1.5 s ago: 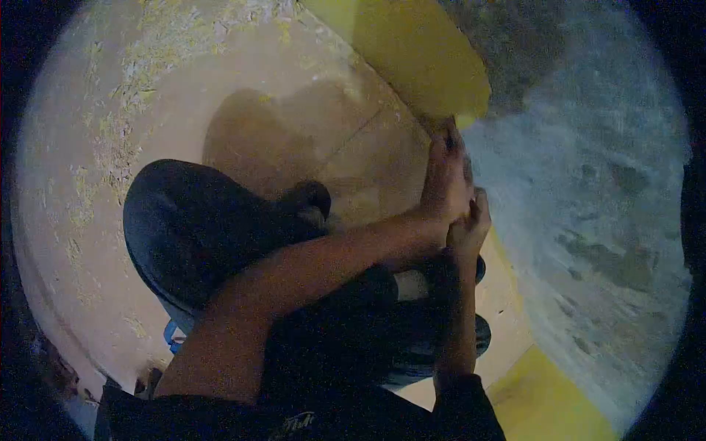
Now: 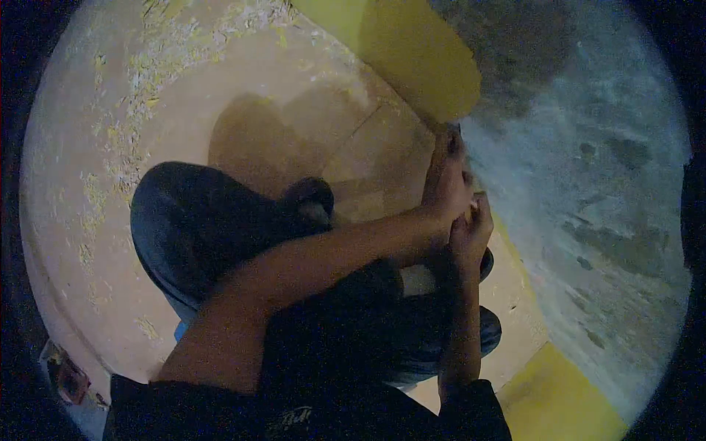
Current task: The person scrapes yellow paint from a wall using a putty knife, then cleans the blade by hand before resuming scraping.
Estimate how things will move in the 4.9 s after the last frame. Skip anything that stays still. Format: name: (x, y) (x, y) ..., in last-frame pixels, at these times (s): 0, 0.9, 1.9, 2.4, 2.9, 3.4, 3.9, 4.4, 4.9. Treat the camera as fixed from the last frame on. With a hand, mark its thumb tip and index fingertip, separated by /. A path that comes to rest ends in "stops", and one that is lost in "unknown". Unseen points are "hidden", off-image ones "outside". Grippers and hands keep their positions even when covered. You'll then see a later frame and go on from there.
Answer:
putty knife with yellow handle: (463, 163) (459, 157) (459, 157) (457, 159) (456, 158) (452, 161) (452, 159) (448, 157) (450, 175)
left hand: (464, 178)/(459, 140) (459, 166)/(452, 126) (461, 166)/(459, 134) (459, 164)/(447, 130) (455, 159)/(441, 126) (456, 163)/(451, 137) (454, 163)/(444, 132) (455, 161)/(449, 138) (469, 172)/(459, 139)
right hand: (463, 203)/(466, 199) (456, 198)/(462, 195) (455, 195)/(459, 188) (456, 191)/(459, 188) (451, 187)/(455, 181) (449, 194)/(455, 189) (449, 187)/(456, 185) (451, 193)/(454, 189) (452, 206)/(461, 189)

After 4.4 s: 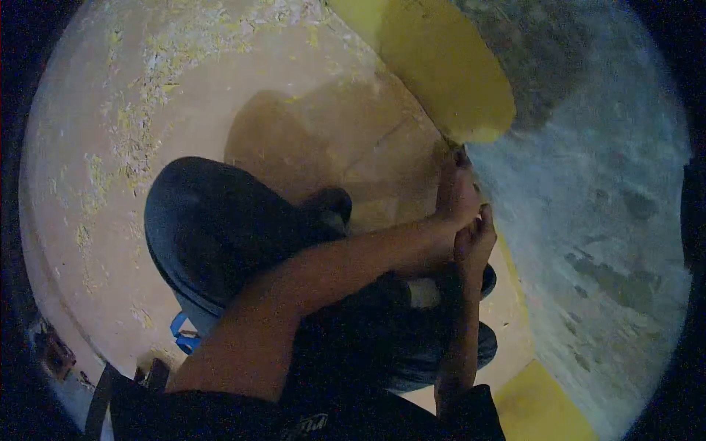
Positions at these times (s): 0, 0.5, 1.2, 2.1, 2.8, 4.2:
putty knife with yellow handle: (470, 181) (472, 199) (461, 225) (460, 300) (470, 328) (475, 389)
left hand: (477, 186)/(473, 161) (489, 198)/(483, 164) (463, 182)/(460, 188) (474, 228)/(545, 195) outside/(627, 239) outside/(617, 236)
right hand: (469, 216)/(472, 212) (471, 230)/(481, 214) (448, 259)/(464, 239) (442, 332)/(446, 310) (439, 358)/(444, 341) (450, 416)/(424, 406)

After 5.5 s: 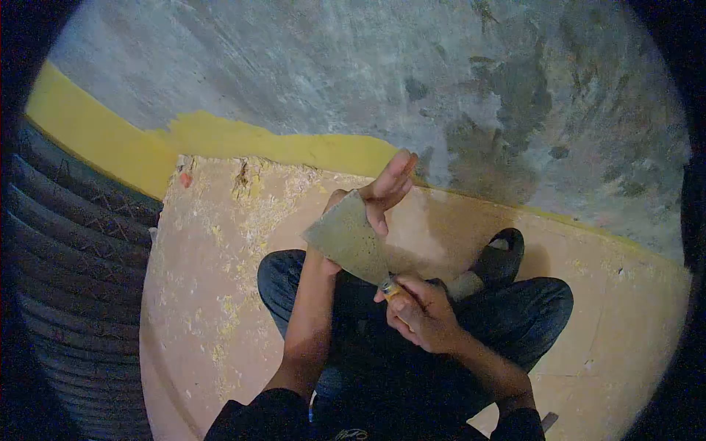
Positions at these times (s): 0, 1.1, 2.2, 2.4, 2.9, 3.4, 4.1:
putty knife with yellow handle: (365, 256) (359, 265) (372, 251) (387, 246) (400, 244) (397, 246) (387, 248)
left hand: (318, 247)/(374, 209) (349, 224)/(365, 256) (305, 269)/(358, 197) (363, 287)/(356, 200) (399, 300)/(400, 285) (383, 289)/(386, 260) (323, 228)/(339, 226)
right hand: (391, 297)/(379, 297) (395, 307)/(377, 301) (387, 302)/(382, 289) (406, 288)/(393, 280) (410, 286)/(399, 278) (418, 293)/(398, 286) (409, 292)/(391, 285)

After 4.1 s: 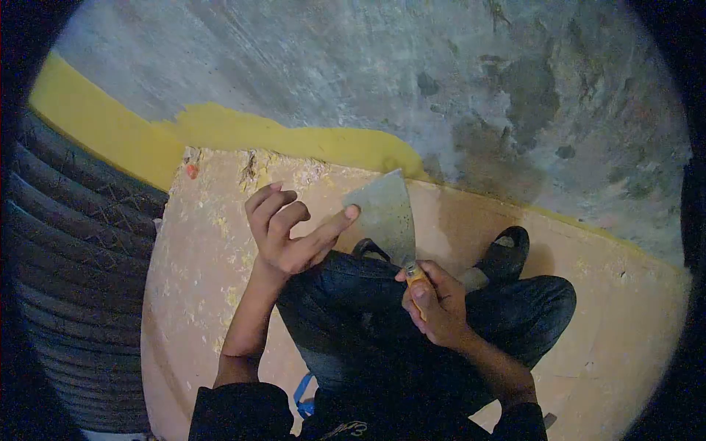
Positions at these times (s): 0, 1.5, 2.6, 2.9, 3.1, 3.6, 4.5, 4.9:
putty knife with yellow handle: (397, 238) (365, 280) (374, 265) (375, 263) (378, 262) (378, 261) (376, 263) (388, 260)
left hand: (334, 217)/(351, 215) (303, 322)/(334, 244) (345, 291)/(329, 239) (350, 285)/(341, 245) (353, 277)/(343, 236) (360, 280)/(348, 240) (346, 312)/(354, 251) (381, 303)/(374, 249)
right hand: (418, 281)/(399, 275) (398, 309)/(380, 323) (402, 298)/(385, 311) (400, 296)/(385, 309) (399, 295)/(386, 306) (394, 298)/(383, 302) (395, 305)/(386, 299) (399, 299)/(390, 302)

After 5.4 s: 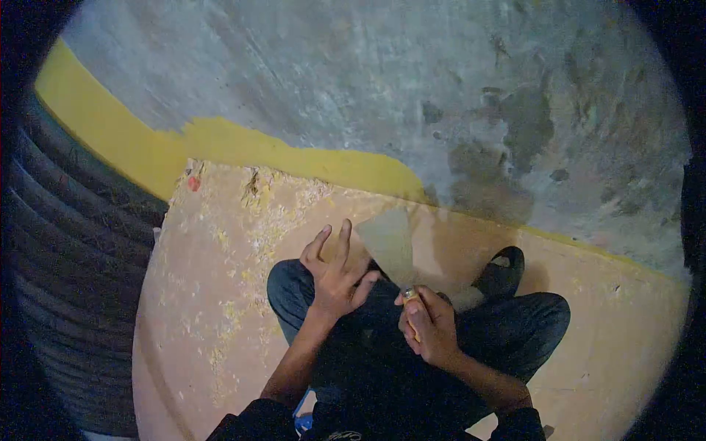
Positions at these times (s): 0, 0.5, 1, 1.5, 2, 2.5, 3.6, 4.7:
putty knife with yellow handle: (398, 265) (411, 262) (426, 247) (472, 221) (468, 208) (465, 209) (415, 189) (421, 191)
left hand: (379, 272)/(372, 249) (355, 238)/(377, 215) (380, 243)/(405, 222) (392, 148)/(365, 107) (400, 160)/(384, 133) (455, 222)/(421, 195) (423, 189)/(405, 177) (430, 190)/(415, 177)
right hand: (409, 297)/(398, 303) (429, 302)/(411, 301) (439, 285)/(422, 290) (477, 254)/(460, 260) (476, 230)/(460, 233) (471, 233)/(478, 224) (420, 206)/(427, 202) (431, 209)/(434, 205)

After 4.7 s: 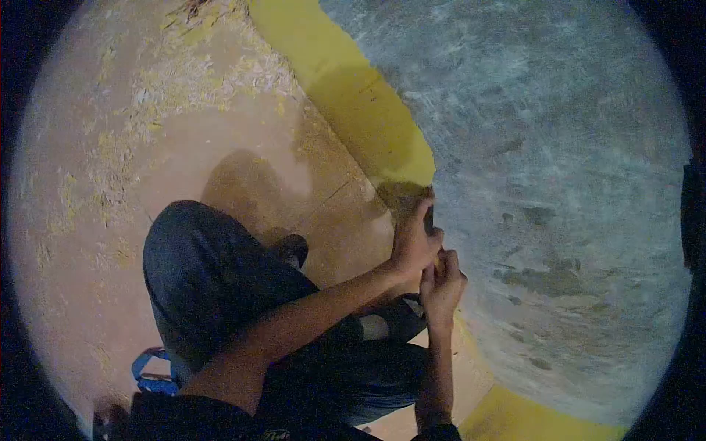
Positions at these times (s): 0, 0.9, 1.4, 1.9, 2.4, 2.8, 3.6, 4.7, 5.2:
putty knife with yellow handle: (431, 228) (443, 219) (448, 216) (447, 207) (447, 210) (438, 205) (438, 207) (444, 216) (448, 221)
left hand: (438, 233)/(433, 204) (449, 219)/(445, 181) (454, 220)/(446, 184) (453, 209)/(444, 173) (449, 213)/(448, 176) (443, 210)/(433, 174) (443, 206)/(434, 175) (444, 217)/(439, 182) (450, 223)/(447, 191)
right hand: (432, 264)/(440, 263) (442, 243)/(449, 241) (451, 246)/(458, 248) (449, 238)/(457, 243) (450, 244)/(455, 243) (446, 236)/(450, 233) (445, 237)/(451, 236) (445, 247)/(450, 251) (447, 256)/(454, 252)

